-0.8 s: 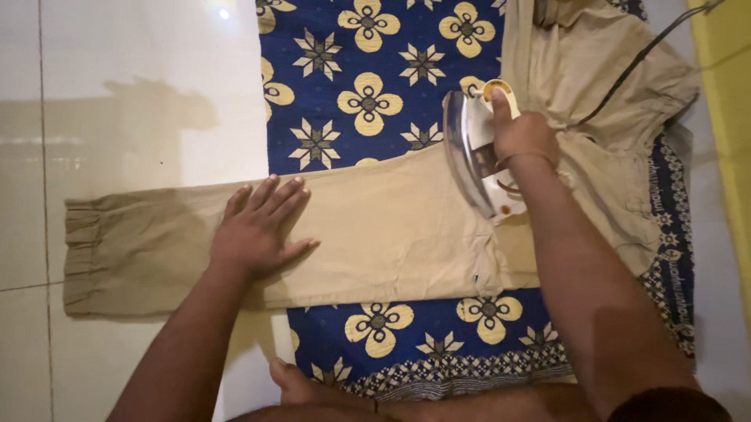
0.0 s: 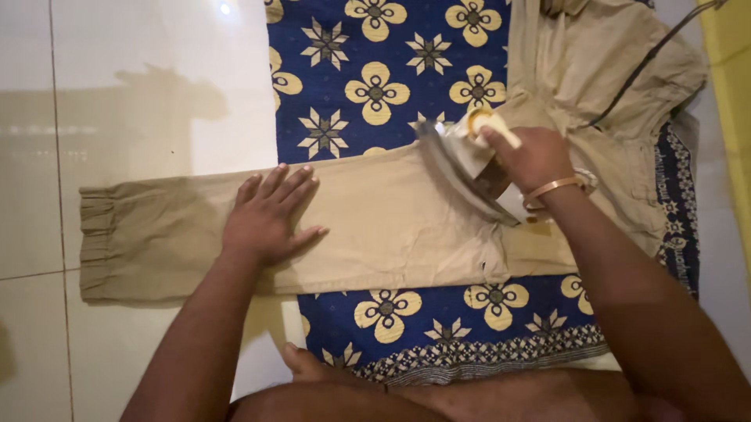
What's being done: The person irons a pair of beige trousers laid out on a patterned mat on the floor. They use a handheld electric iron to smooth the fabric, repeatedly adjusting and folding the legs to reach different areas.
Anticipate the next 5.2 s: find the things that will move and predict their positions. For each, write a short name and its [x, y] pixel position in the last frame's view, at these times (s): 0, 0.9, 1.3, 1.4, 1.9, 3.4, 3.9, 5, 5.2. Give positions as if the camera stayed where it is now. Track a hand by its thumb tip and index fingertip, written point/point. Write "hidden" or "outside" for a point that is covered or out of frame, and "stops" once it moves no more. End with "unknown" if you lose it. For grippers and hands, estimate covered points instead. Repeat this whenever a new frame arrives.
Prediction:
white electric iron: [499, 173] [502, 166] [590, 245] [587, 253] [591, 247] [601, 280] [618, 272] [603, 263] [599, 261]
left hand: [323, 230]/[314, 177] [328, 232]/[323, 178] [328, 224]/[316, 181] [365, 222]/[344, 180] [485, 301]/[496, 265] [462, 296]/[485, 281] [476, 298]/[482, 282] stops
right hand: [484, 133]/[504, 159] [483, 136]/[509, 146] [564, 218]/[590, 226] [568, 228]/[592, 230] [574, 222]/[598, 224] [564, 280]/[583, 273] [592, 269]/[610, 262] [573, 277]/[596, 247] [574, 266]/[594, 245]

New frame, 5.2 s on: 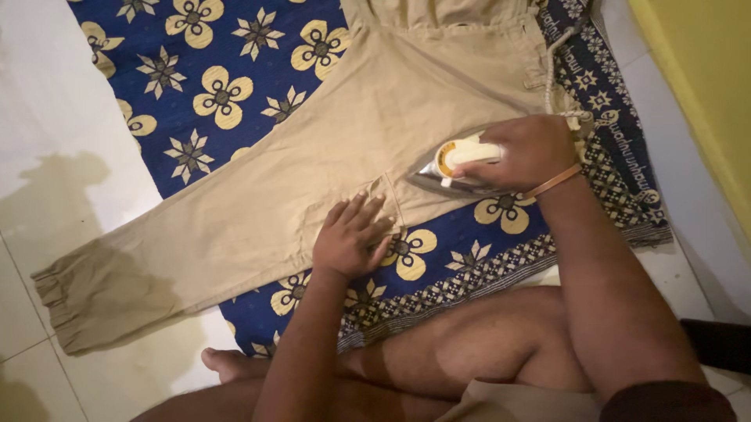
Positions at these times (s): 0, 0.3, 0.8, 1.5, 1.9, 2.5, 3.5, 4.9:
white electric iron: [488, 159] [529, 166] [547, 185] [531, 173] [523, 168] [466, 155] [508, 118] [487, 142]
left hand: [387, 238]/[389, 221] [386, 238]/[388, 223] [386, 239]/[388, 224] [386, 238]/[387, 222] [392, 235]/[383, 223] [398, 225]/[376, 174] [396, 222]/[383, 178] [399, 214]/[383, 171]
right hand: [458, 175]/[485, 144] [500, 167]/[528, 155] [518, 172]/[548, 166] [513, 147]/[538, 146] [508, 130]/[534, 139] [453, 104]/[469, 127] [495, 85]/[531, 72] outside

